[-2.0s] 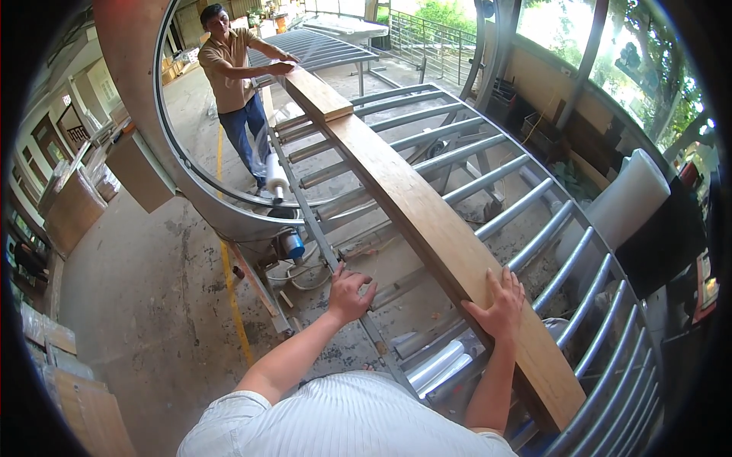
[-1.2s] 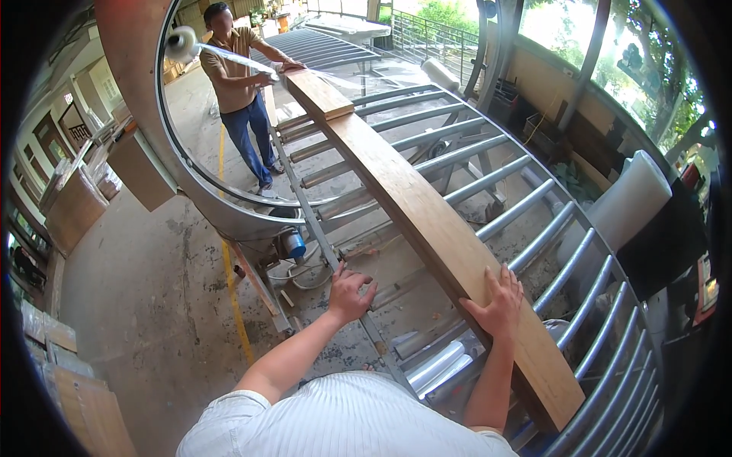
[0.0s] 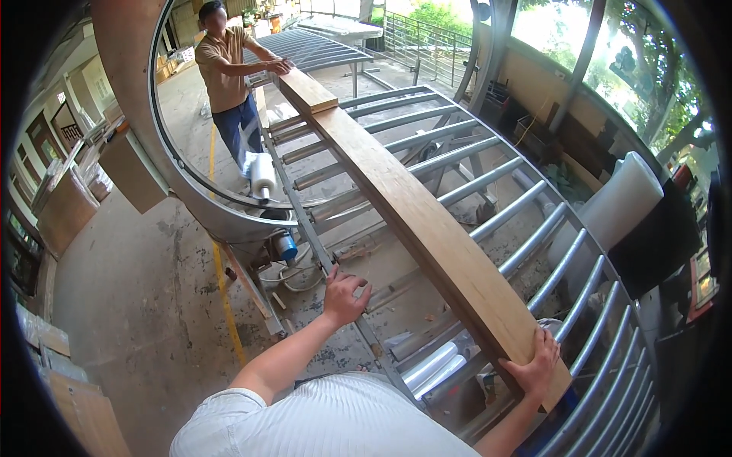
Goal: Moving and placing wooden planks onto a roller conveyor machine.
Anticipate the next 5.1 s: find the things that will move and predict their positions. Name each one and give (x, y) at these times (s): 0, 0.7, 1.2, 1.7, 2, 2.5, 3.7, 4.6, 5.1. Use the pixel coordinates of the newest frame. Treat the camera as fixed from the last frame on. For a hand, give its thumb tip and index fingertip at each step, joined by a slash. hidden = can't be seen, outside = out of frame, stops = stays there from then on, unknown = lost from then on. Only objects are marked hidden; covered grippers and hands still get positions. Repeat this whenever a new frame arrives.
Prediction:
stack of long wooden planks: (407, 210) (397, 201) (394, 196) (396, 198) hidden hidden (385, 187) (381, 182) (381, 180)
right hand: (504, 363)/(541, 327) (493, 346)/(529, 312) (481, 328)/(516, 296) (481, 329)/(516, 296) unknown

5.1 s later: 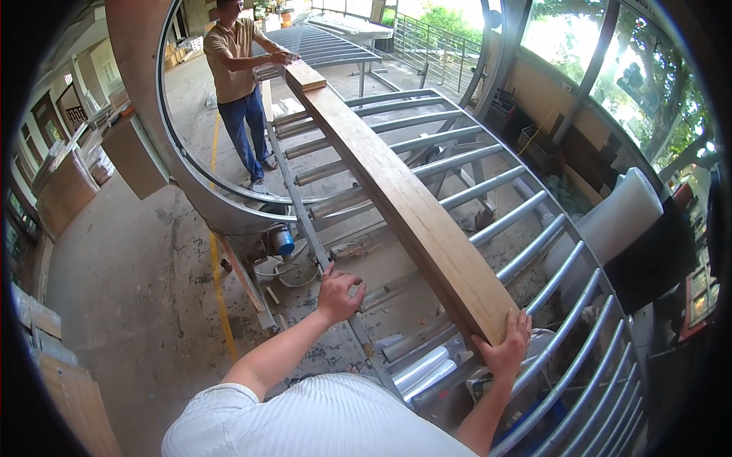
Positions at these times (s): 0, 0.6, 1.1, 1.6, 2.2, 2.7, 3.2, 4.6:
stack of long wooden planks: (382, 179) (373, 170) (368, 166) (361, 162) (356, 162) (339, 157) (262, 163) (262, 163)
right hand: (476, 341)/(512, 311) (464, 339)/(512, 308) (463, 336)/(518, 303) (463, 334)/(516, 300) (460, 336)/(516, 303) (464, 341)/(511, 318) (504, 391)/(527, 403) (499, 391)/(526, 389)

